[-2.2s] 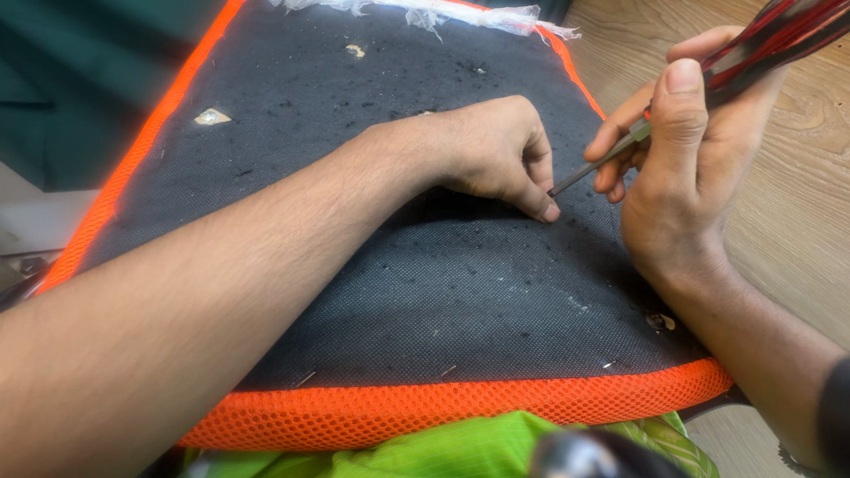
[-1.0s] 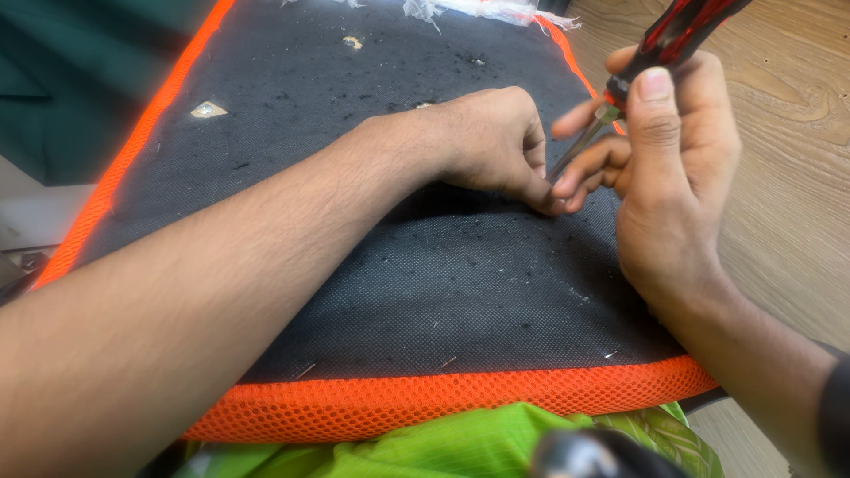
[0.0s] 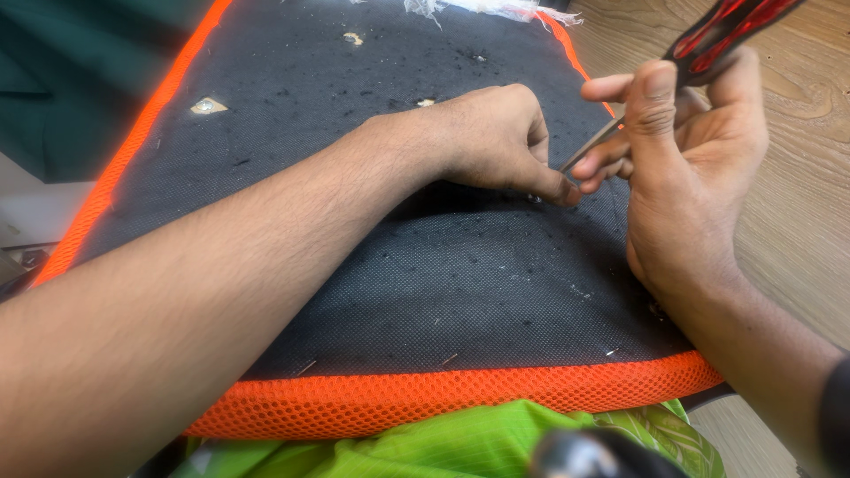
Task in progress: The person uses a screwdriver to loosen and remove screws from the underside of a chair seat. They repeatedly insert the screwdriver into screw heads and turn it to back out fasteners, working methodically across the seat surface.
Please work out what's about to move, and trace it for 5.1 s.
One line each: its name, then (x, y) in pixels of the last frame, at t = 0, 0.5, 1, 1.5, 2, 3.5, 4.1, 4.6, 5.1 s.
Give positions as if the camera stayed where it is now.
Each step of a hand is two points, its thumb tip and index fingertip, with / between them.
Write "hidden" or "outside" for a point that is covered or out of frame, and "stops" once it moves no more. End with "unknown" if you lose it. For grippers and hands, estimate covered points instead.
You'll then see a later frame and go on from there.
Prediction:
red and black screwdriver: (684, 64) (650, 67) (595, 74) (565, 84) (583, 78) (615, 75) (552, 83) (568, 85) (579, 84)
left hand: (566, 206)/(518, 192) (567, 204)/(520, 186) (558, 196)/(532, 186) (566, 193)/(543, 188) (562, 202)/(526, 193) (563, 194)/(529, 195) (564, 183)/(554, 186) (560, 176)/(552, 179) (561, 182)/(543, 178)
right hand: (651, 69)/(663, 58) (580, 108)/(630, 77) (547, 133)/(556, 128) (535, 141)/(552, 135) (547, 136)/(566, 132) (566, 132)/(570, 123) (567, 137)/(561, 131) (545, 141)/(558, 131) (543, 135)/(576, 113)

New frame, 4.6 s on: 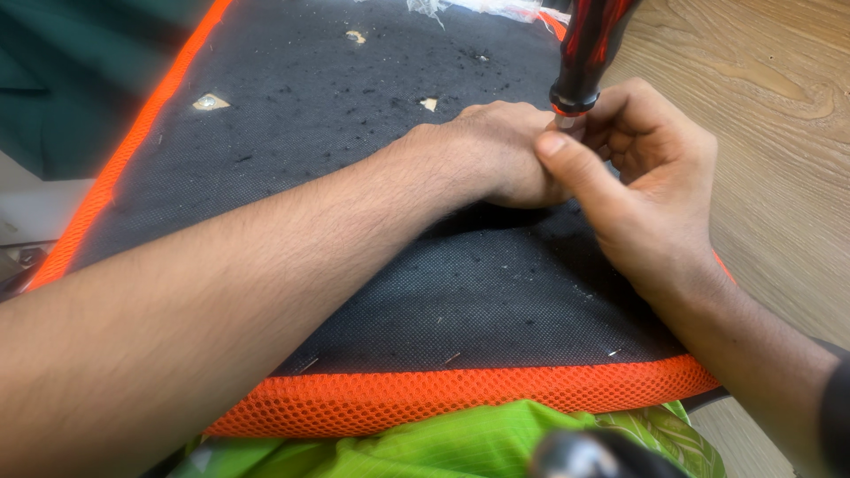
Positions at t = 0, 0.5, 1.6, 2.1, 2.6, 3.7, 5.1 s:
red and black screwdriver: (579, 80) (591, 78) (682, 71) (663, 72) (679, 66) (631, 67) (659, 61)
left hand: (568, 173)/(559, 176) (569, 178)/(550, 174) (574, 195)/(543, 173) (552, 203)/(528, 187) (552, 206)/(534, 185) (548, 204)/(514, 193) (548, 205)/(526, 191)
right hand: (555, 136)/(568, 126) (554, 130)/(588, 108) (602, 108)/(636, 92) (592, 101)/(625, 88) (607, 93)/(637, 77) (564, 121)/(595, 104) (595, 113)/(600, 110)

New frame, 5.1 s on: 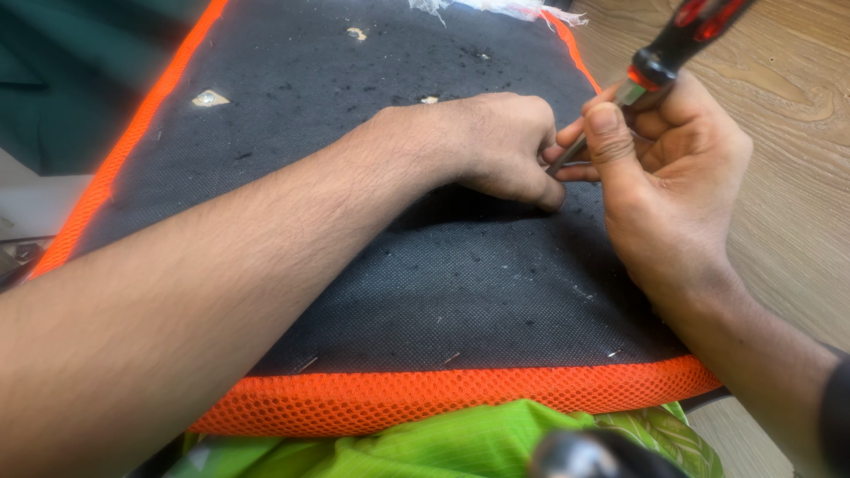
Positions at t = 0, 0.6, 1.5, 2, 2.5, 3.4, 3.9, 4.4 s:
red and black screwdriver: (659, 61) (630, 65) (592, 73) (580, 73) (582, 79) (568, 73) (568, 71) (527, 82)
left hand: (547, 206)/(525, 192) (549, 205)/(525, 192) (549, 205)/(527, 199) (549, 199)/(536, 190) (552, 196)/(535, 196) (561, 199)/(546, 194) (561, 199)/(556, 184) (551, 180)/(538, 183)
right hand: (594, 114)/(599, 111) (579, 119)/(582, 112) (552, 138)/(577, 127) (547, 134)/(559, 127) (542, 140)/(569, 123) (544, 137)/(568, 127) (549, 139)/(552, 136) (537, 145)/(555, 130)

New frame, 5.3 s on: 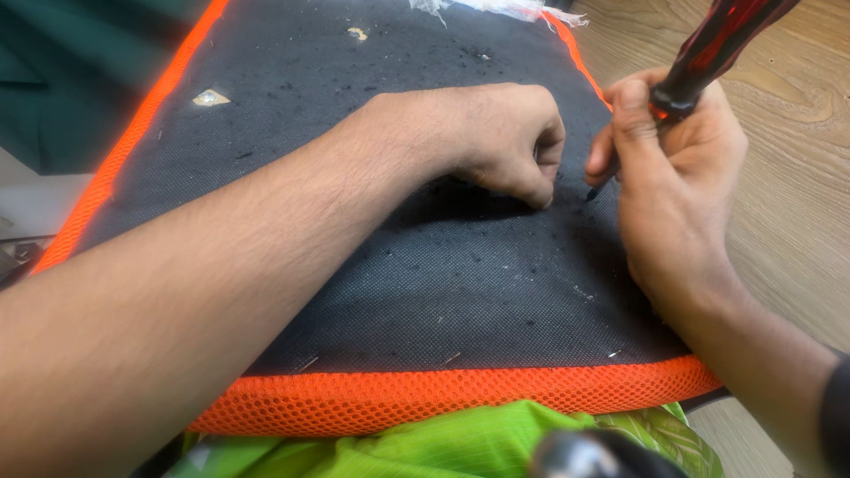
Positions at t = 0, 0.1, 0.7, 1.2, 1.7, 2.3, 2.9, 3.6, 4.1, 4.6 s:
red and black screwdriver: (684, 84) (684, 82) (694, 79) (707, 75) (732, 79) (733, 84) (695, 90) (679, 91) (645, 90) (617, 78)
left hand: (533, 202)/(530, 189) (533, 202)/(528, 188) (566, 193)/(528, 184) (566, 195)/(554, 170) (553, 198)/(554, 168) (546, 202)/(508, 202) (526, 200)/(508, 208) (537, 207)/(525, 197) (523, 209)/(501, 204) (522, 210)/(507, 202)
right hand: (622, 83)/(625, 88) (628, 82)/(633, 87) (653, 75)/(629, 95) (671, 75)/(634, 109) (689, 74)/(658, 111) (703, 63)/(662, 105) (644, 97)/(633, 96) (618, 108)/(622, 93) (572, 128)/(598, 105) (562, 138)/(581, 122)

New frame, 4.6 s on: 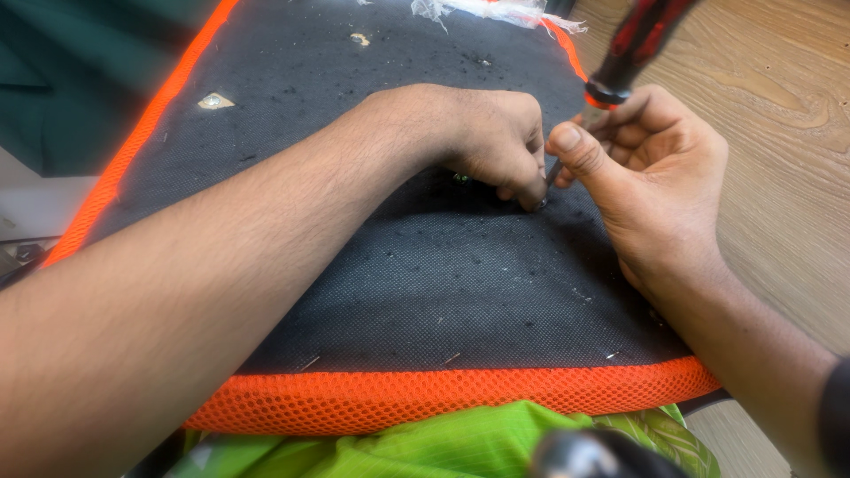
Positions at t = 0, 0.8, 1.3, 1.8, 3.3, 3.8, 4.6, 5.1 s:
red and black screwdriver: (615, 76) (604, 56) (626, 51) (625, 53) (625, 61) (635, 57) (649, 64) (658, 68)
left hand: (521, 207)/(506, 199) (562, 207)/(543, 183) (560, 208)/(523, 192) (558, 207)/(515, 192) (563, 207)/(516, 197) (570, 201)/(524, 194) (559, 193)/(526, 189) (562, 201)/(525, 190)
right hand: (561, 135)/(579, 119) (566, 118)/(563, 118) (567, 119)/(586, 128) (576, 118)/(589, 126) (569, 123)/(594, 122) (585, 113)/(588, 116) (622, 120)/(580, 113) (595, 107)/(576, 107)

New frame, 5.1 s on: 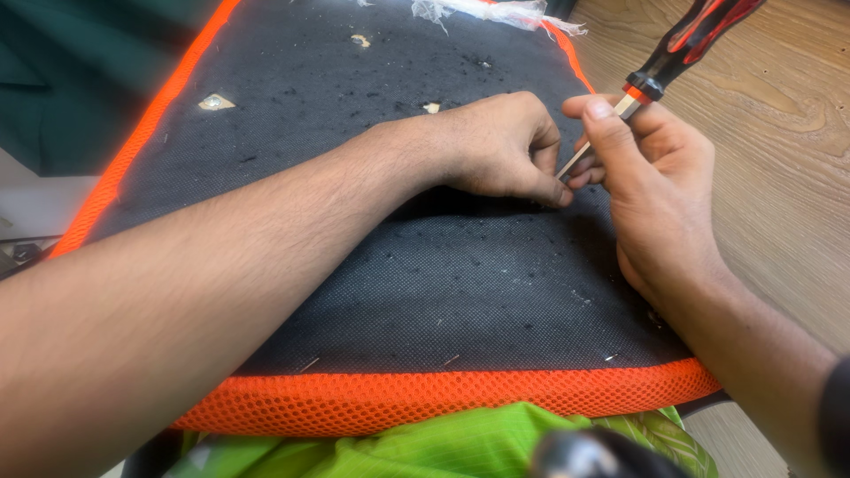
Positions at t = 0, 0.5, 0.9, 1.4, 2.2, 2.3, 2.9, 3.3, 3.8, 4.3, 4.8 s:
red and black screwdriver: (656, 73) (681, 92) (669, 80) (662, 68) (645, 70) (645, 71) (629, 66) (627, 63) (624, 57) (630, 62) (625, 67)
right hand: (594, 111)/(575, 111) (633, 96)/(622, 83) (632, 132)/(627, 61) (606, 112)/(633, 58) (591, 112)/(599, 72) (587, 111)/(600, 74) (589, 117)/(573, 126) (580, 124)/(589, 110) (587, 115)/(562, 116) (585, 119)/(565, 125) (571, 128)/(579, 131)

